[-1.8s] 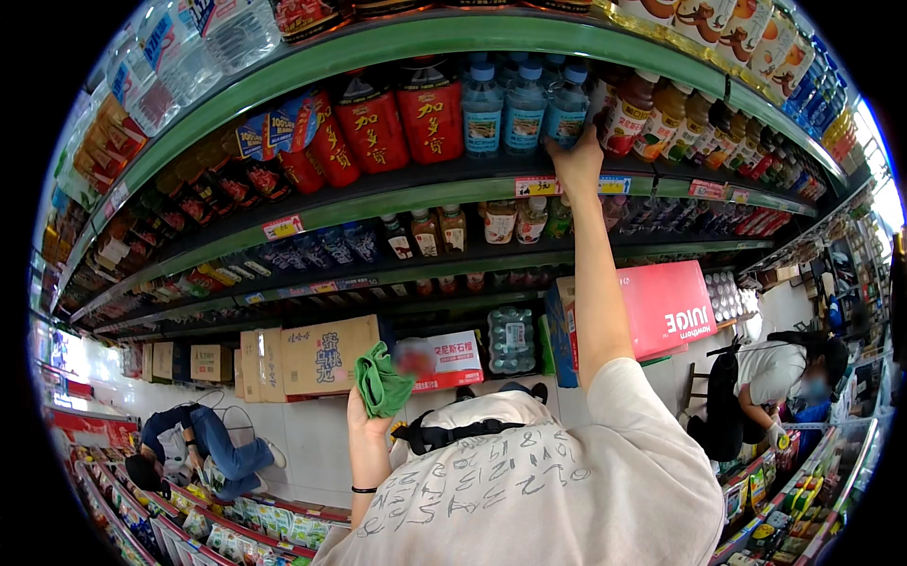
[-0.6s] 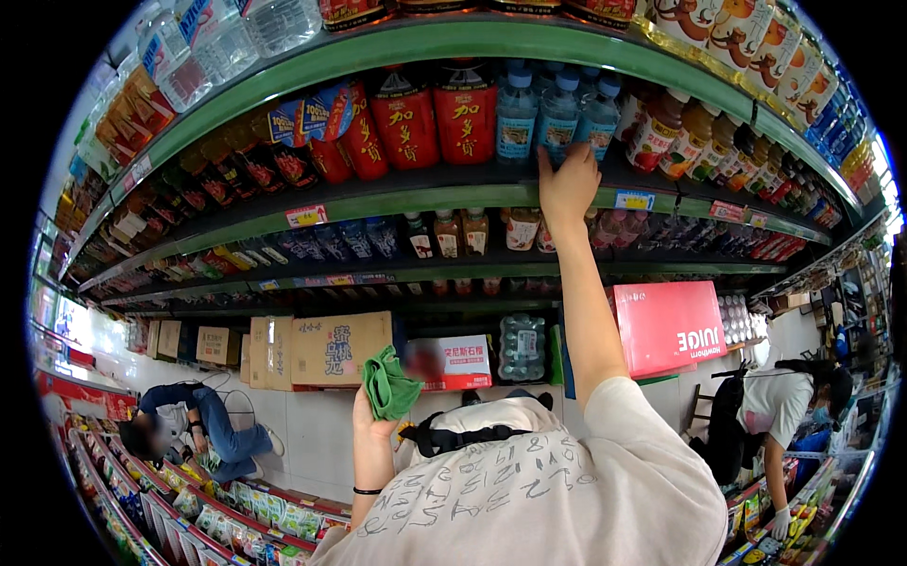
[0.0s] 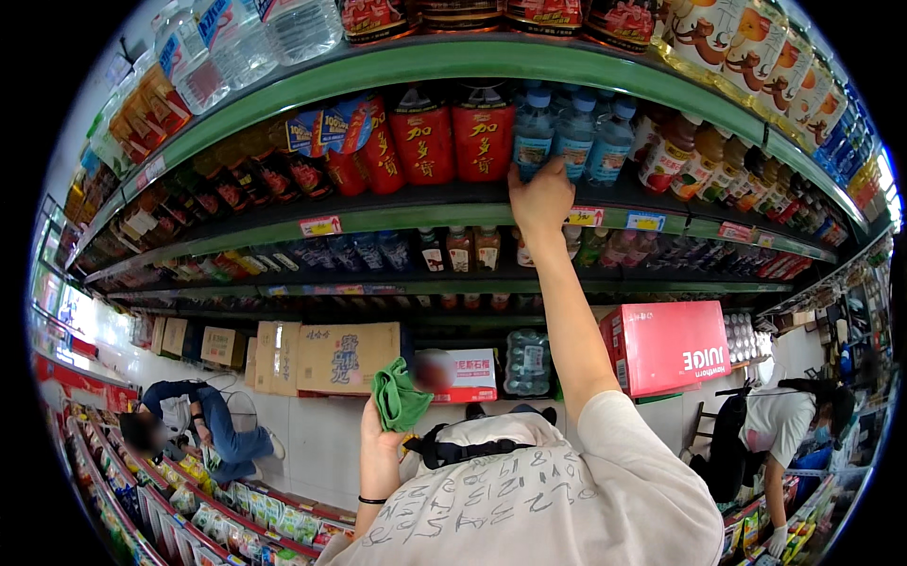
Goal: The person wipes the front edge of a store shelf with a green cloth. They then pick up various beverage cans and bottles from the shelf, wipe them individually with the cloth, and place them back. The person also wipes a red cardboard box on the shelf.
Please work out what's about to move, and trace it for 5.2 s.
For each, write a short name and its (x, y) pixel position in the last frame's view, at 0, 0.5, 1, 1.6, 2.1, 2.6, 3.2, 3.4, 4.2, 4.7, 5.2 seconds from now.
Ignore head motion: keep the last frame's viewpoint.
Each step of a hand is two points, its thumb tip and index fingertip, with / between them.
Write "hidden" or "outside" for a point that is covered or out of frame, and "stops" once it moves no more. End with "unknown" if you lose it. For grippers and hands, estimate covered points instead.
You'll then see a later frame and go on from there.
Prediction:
light blue drink bottle: (611, 144) (611, 144) (611, 144) (611, 144) (611, 144) (614, 147) (629, 152) stops
right hand: (514, 166)/(549, 164) (540, 170)/(565, 166) (616, 88)/(623, 73) (597, 68)/(602, 54) (613, 80)/(624, 64) (614, 113)/(624, 91) (633, 117)/(642, 98) (631, 120)/(640, 101) (615, 97)/(621, 81) (607, 87)/(615, 73) (607, 78)/(615, 65)

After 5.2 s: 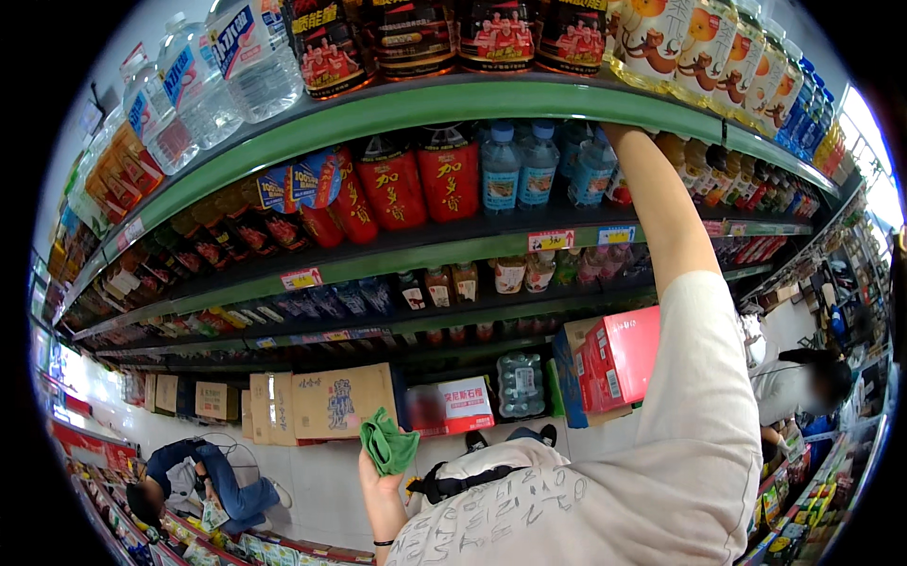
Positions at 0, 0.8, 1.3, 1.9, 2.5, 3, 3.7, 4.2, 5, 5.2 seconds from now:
green cloth: (387, 443) (388, 439) (383, 443) (392, 436) (392, 435) (392, 432) (392, 431) (402, 428) (391, 438) (393, 441)
light blue drink bottle: (537, 167) (537, 167) (537, 167) (537, 167) (537, 167) (540, 164) (556, 168) stops
left hand: (368, 432)/(377, 421) (367, 429)/(378, 420) (366, 434)/(374, 424) (369, 427)/(380, 417) (372, 426)/(382, 417) (370, 423)/(381, 413) (373, 418)/(384, 407) (379, 415)/(393, 405) (372, 428)/(382, 419) (372, 431)/(383, 422)
right hand: (564, 97)/(571, 83) (547, 92)/(554, 77) (551, 91)/(558, 77) (547, 92)/(553, 78) (550, 93)/(556, 79) (537, 138)/(541, 111) (557, 139)/(557, 111) (534, 114)/(542, 96) (520, 100)/(527, 84) (514, 99)/(521, 82)

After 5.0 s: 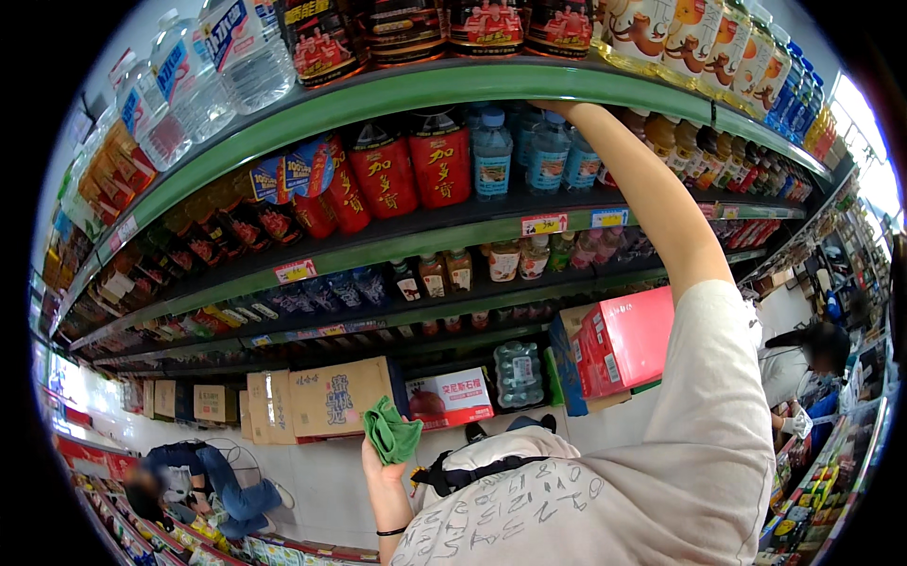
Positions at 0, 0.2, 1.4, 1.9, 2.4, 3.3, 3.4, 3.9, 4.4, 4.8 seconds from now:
green cloth: (391, 432) (392, 434) (387, 432) (390, 432) (392, 431) (386, 442) (385, 445) stops
left hand: (371, 422)/(381, 413) (371, 425)/(382, 415) (367, 423)/(377, 412) (370, 423)/(381, 412) (372, 421)/(382, 410) (365, 433)/(373, 422) (363, 440)/(370, 428) stops
right hand: (509, 89)/(516, 72) (503, 87)/(510, 71) (494, 82)/(498, 66) (490, 127)/(483, 103) (506, 123)/(494, 102) unknown

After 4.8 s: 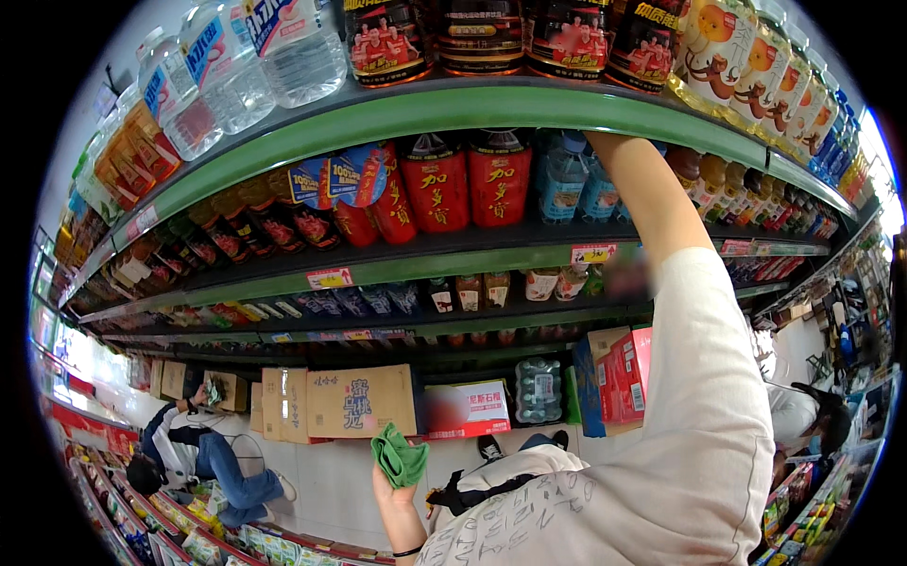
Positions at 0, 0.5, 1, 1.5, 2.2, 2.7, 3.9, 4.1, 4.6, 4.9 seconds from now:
green cloth: (398, 456) (397, 454) (394, 448) (519, 381) (700, 300) (685, 253) (371, 284) (323, 323) (450, 315) (425, 369)
left hand: (379, 448)/(385, 437) (377, 447)/(384, 436) (375, 434)/(387, 423) (483, 362)/(522, 358) (517, 385)/(524, 385) (477, 432)/(487, 429) (327, 393)/(350, 394) (330, 388)/(356, 387) (384, 371)/(406, 353) (411, 359)/(438, 338)

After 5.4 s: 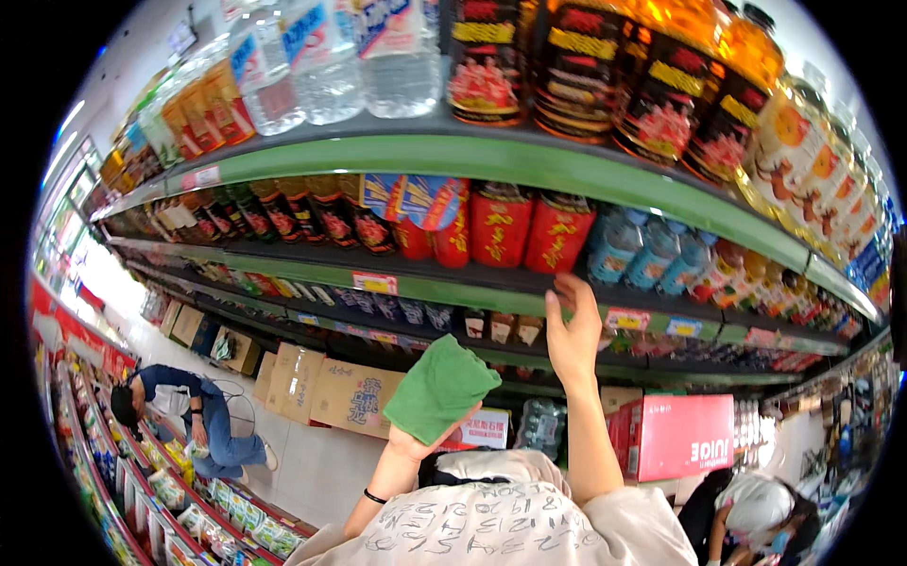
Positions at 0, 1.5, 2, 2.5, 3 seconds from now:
green cloth: (439, 388) (385, 400) (434, 411) (475, 416) (520, 427)
left hand: (425, 378)/(453, 356) (338, 372)/(379, 376) (419, 395)/(431, 389) (451, 401)/(463, 392) (496, 416)/(502, 406)
right hand: (554, 295)/(565, 277) (417, 385)/(426, 394) (467, 406)/(473, 415) (518, 409)/(519, 416) (568, 414)/(565, 422)

